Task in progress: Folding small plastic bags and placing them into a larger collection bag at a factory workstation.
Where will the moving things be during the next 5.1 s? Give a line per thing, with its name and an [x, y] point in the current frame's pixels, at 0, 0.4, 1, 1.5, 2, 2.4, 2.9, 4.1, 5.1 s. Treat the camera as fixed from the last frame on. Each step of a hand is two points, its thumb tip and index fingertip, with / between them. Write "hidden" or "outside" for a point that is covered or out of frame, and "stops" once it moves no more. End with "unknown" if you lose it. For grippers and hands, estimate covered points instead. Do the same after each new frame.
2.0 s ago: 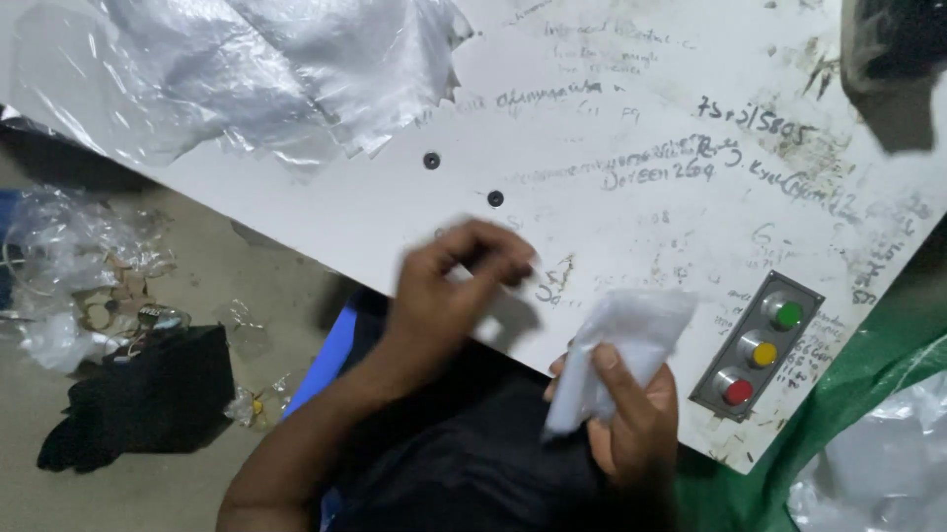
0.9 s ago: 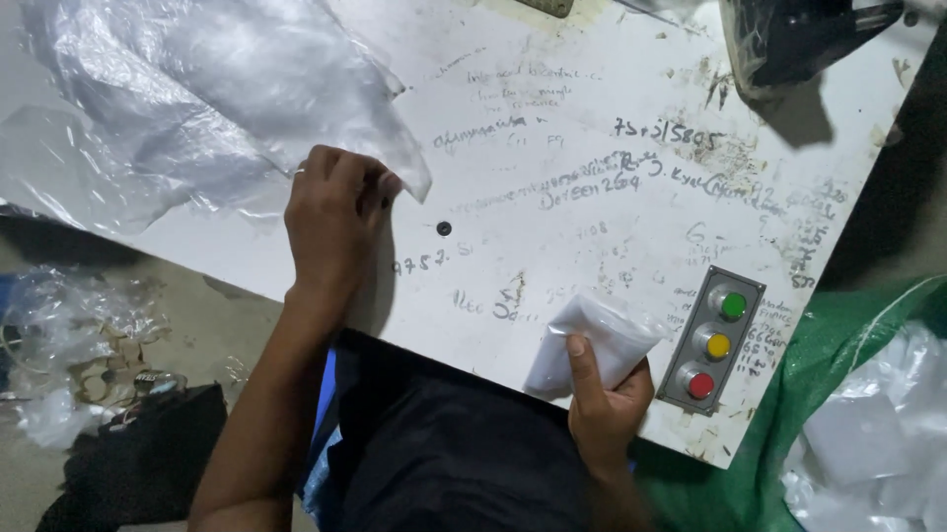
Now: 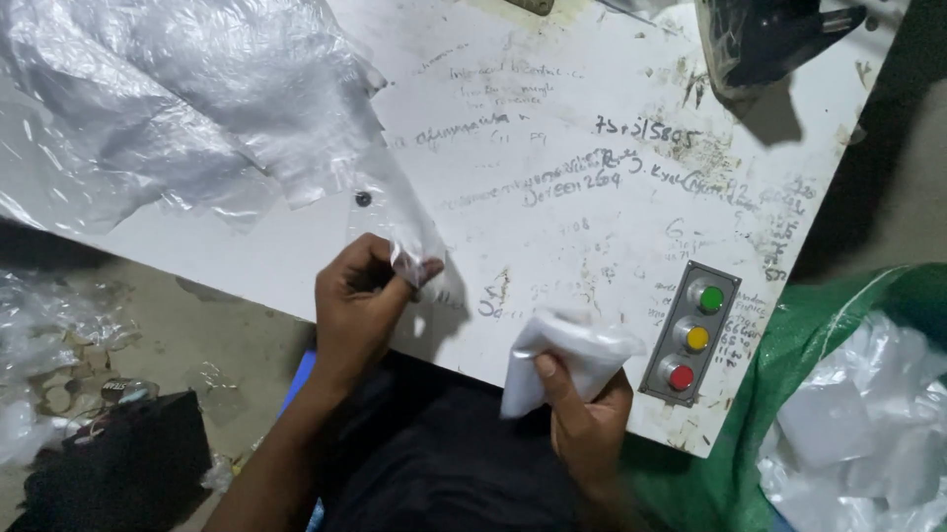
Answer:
folded bundle of plastic bags: [565, 358] [551, 349] [571, 338] [590, 285] [577, 264] [570, 257] [538, 298] [561, 246] [544, 280]
small clear plastic bag: [388, 222] [498, 316] [545, 261] [586, 284] [577, 264] [570, 257] [538, 298] [561, 246] [544, 280]
left hand: [439, 269]/[417, 278] [447, 275]/[461, 312] [530, 321]/[527, 306] [550, 318]/[562, 291] [553, 313]/[561, 258] [525, 275]/[542, 232] [512, 301]/[514, 308] [491, 317]/[483, 321] [526, 336]/[524, 337]
right hand: [541, 359]/[557, 323] [528, 353]/[544, 331] [528, 334]/[537, 303] [639, 307]/[614, 289] [587, 303]/[599, 290] [545, 314]/[596, 265] [514, 389]/[538, 336] outside/[883, 10] [548, 322]/[540, 352]

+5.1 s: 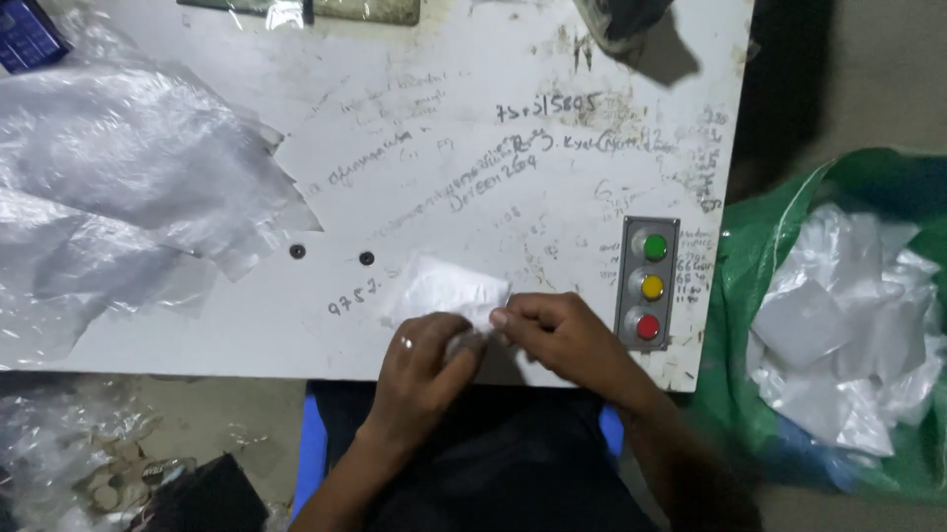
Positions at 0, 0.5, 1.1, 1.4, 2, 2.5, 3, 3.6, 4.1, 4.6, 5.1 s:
folded bundle of plastic bags: [456, 296] [500, 327] [897, 315] [897, 315] hidden hidden hidden hidden hidden hidden hidden
small clear plastic bag: [456, 296] [500, 327] [897, 315] [897, 315] hidden hidden hidden hidden hidden hidden hidden
bundle of translucent plastic bags: hidden hidden hidden hidden outside outside [646, 201] [486, 428] [473, 381] [555, 328] [560, 344]
bundle of translucent plastic bags: hidden hidden hidden hidden outside outside [454, 225] [447, 201] stops
left hand: [477, 337]/[474, 340] [476, 313]/[460, 295] [474, 318]/[470, 305] [443, 274]/[447, 263] outside outside [427, 158]/[400, 114] [458, 467]/[444, 490] [457, 409]/[455, 380] [273, 268]/[256, 280] [285, 243]/[278, 250]
right hand: [496, 318]/[499, 346] [520, 313]/[533, 306] [809, 324]/[818, 310] [536, 315]/[529, 299] outside [534, 25]/[592, 23] [649, 240]/[692, 202] [538, 406]/[536, 369] [492, 410]/[505, 364] [538, 350]/[558, 297] [543, 353]/[564, 306]

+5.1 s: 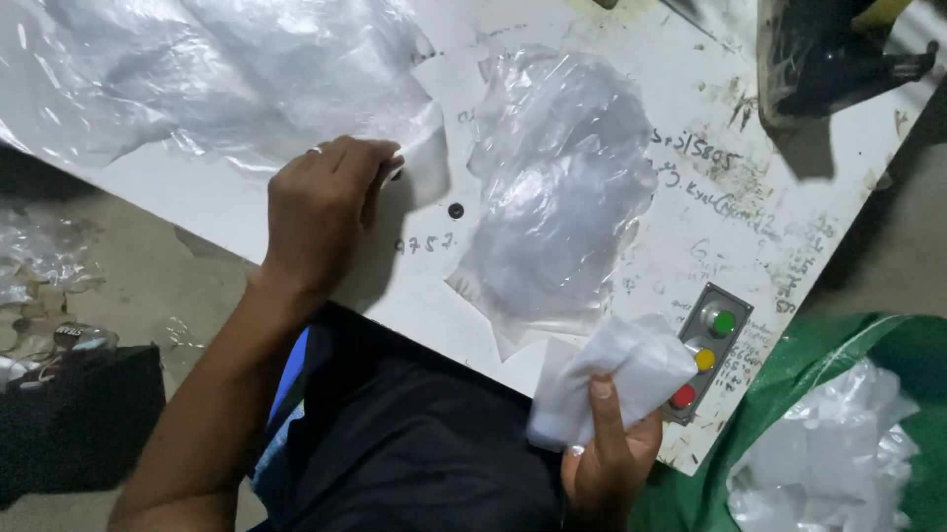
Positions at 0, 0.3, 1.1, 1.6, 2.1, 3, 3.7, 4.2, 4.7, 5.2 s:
bundle of translucent plastic bags: [614, 381] [600, 380] [561, 359] [538, 392] [559, 355] [599, 379] [572, 394] [640, 391] [557, 382] [559, 378]
small clear plastic bag: [377, 118] [384, 161] [498, 326] [492, 310] [556, 351] [599, 379] [572, 394] [640, 391] [557, 382] [559, 378]
left hand: [396, 157]/[386, 162] [403, 170]/[394, 167] [490, 285]/[481, 317] [542, 375]/[537, 359] [628, 431]/[628, 404] [600, 356]/[604, 358] [592, 341]/[573, 343] [609, 410]/[599, 410] [559, 438]/[551, 442] [558, 439]/[548, 438]
right hand: [600, 384]/[628, 346] [584, 377]/[614, 341] [548, 364]/[581, 339] [540, 366]/[552, 321] [603, 398]/[587, 393] [575, 419]/[638, 376] [595, 372]/[609, 357] [749, 306]/[768, 291] [886, 42]/[928, 34] [917, 127]/[899, 146]

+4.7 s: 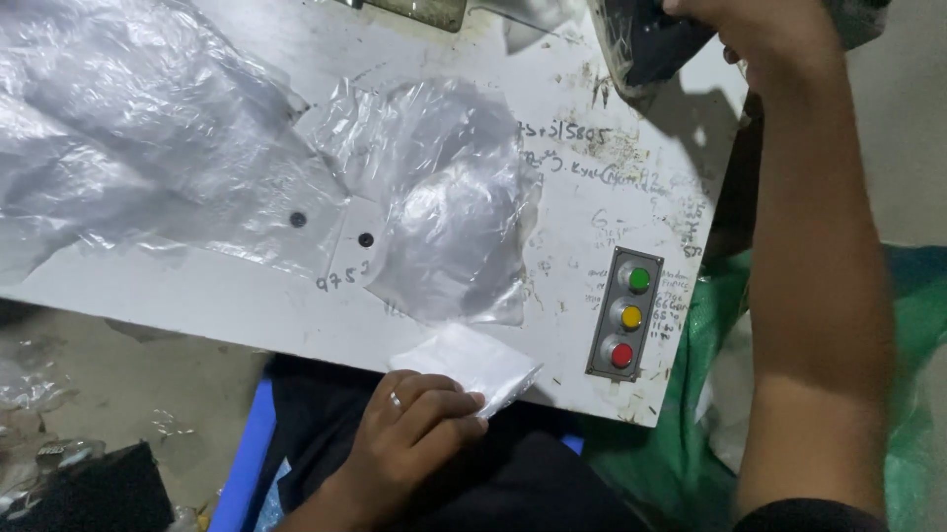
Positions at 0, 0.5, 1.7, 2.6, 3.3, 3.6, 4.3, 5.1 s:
bundle of translucent plastic bags: [471, 369] [469, 365] [566, 410] hidden hidden hidden hidden hidden
bundle of translucent plastic bags: [451, 204] [451, 204] [451, 204] [457, 226] [461, 428] [519, 346] [579, 325] [586, 341]
small clear plastic bag: [471, 369] [469, 365] [566, 410] hidden hidden hidden hidden hidden
small clear plastic bag: hidden hidden hidden hidden hidden hidden [260, 188] [276, 244]
left hand: [483, 418]/[475, 424] [476, 419]/[471, 421] [514, 371]/[510, 364] [461, 186]/[412, 179] [429, 414]/[400, 457] [438, 389]/[415, 340] [352, 227]/[334, 231] [254, 243]/[301, 262]
right hand: [686, 1]/outside [722, 67]/[719, 85] [590, 406]/[588, 399] [461, 241]/[523, 184] [507, 442]/[497, 401] [496, 381]/[516, 351] [547, 337]/[587, 297] [548, 347]/[593, 308]

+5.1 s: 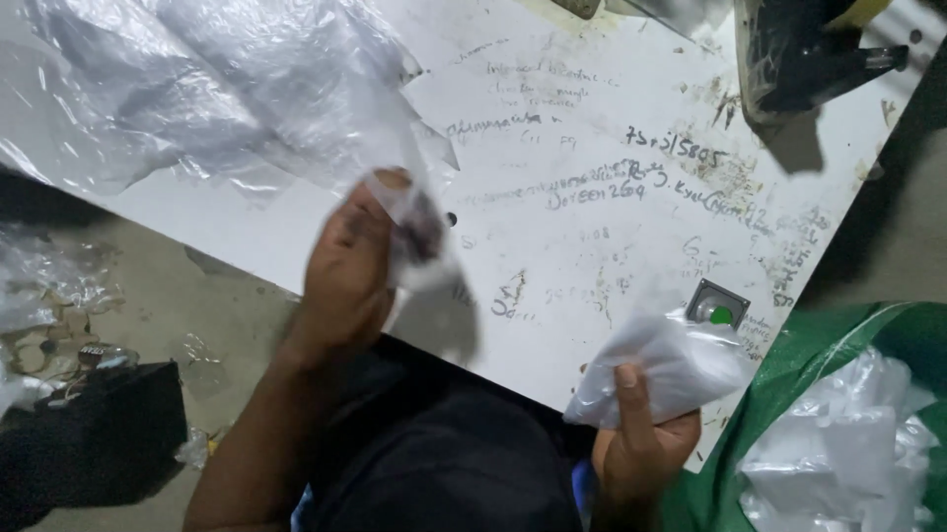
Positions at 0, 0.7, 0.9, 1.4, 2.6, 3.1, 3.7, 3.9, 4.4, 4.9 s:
bundle of translucent plastic bags: [658, 369] [479, 344] [476, 339] [518, 369] [546, 329] [570, 288] [553, 295] [544, 369] [534, 309] [500, 389]
small clear plastic bag: [392, 199] [406, 324] [401, 326] [465, 309] [540, 328] [565, 289] [548, 297] [537, 371] [528, 311] [495, 392]
left hand: [375, 194]/[408, 224] [351, 340]/[360, 341] [349, 331]/[336, 350] [471, 338]/[455, 345] [608, 399]/[609, 372] [562, 329]/[579, 276] [543, 273]/[546, 263] [540, 328]/[547, 325] [518, 288]/[518, 275] [496, 348]/[497, 339]
right hand: [626, 367]/[678, 338] [497, 372]/[492, 315] [503, 376]/[498, 325] [501, 389]/[523, 346] [583, 358]/[567, 344] [577, 323]/[594, 309] [492, 385]/[521, 331] [542, 366]/[591, 314] [477, 405]/[500, 342] [518, 368]/[524, 343]

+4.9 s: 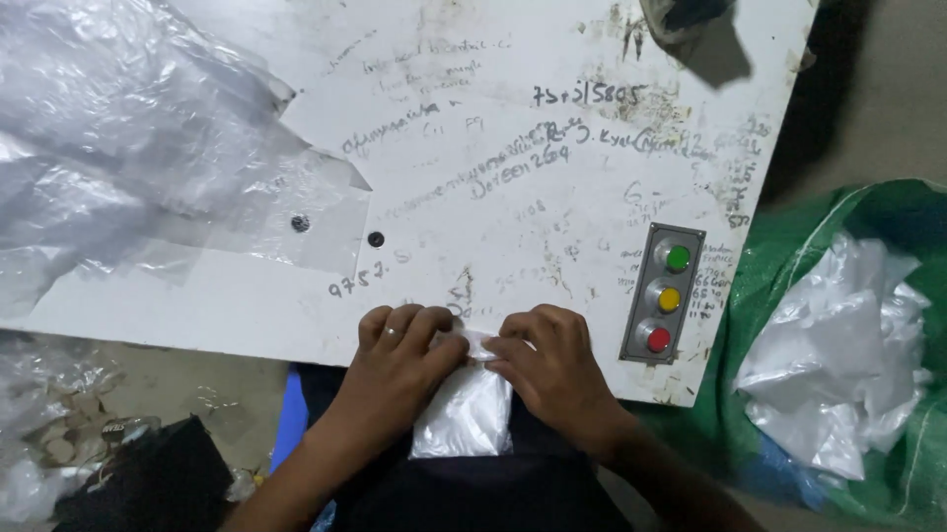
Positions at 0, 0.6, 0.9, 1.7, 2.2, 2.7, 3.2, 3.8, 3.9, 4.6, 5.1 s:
bundle of translucent plastic bags: [466, 399] [457, 424] [445, 332] [456, 312] [503, 371] [609, 319] [819, 346] hidden hidden hidden hidden
small clear plastic bag: [466, 399] [457, 424] [445, 332] [456, 312] [503, 371] [609, 319] [819, 346] hidden hidden hidden hidden
flat clear plastic bag: [274, 204] [274, 204] [274, 204] [274, 204] [274, 204] [274, 204] [174, 151] outside [42, 33] [91, 72] [91, 72]
left hand: [456, 357]/[454, 348] [457, 376]/[443, 372] [444, 394]/[445, 387] [496, 369]/[496, 374] [489, 362]/[472, 357] [181, 230]/[120, 241] [108, 195]/[98, 211] [5, 28]/outside outside [478, 60]/[462, 68] [389, 1]/outside
right hand: [488, 365]/[485, 340] [504, 357]/[502, 329] outside [655, 214]/[646, 256] [509, 361]/[516, 335] [617, 306]/[639, 301] [761, 329]/[784, 317] [473, 206]/[465, 194] [470, 191]/[468, 177] [508, 182]/[503, 167] [498, 179]/[491, 168]

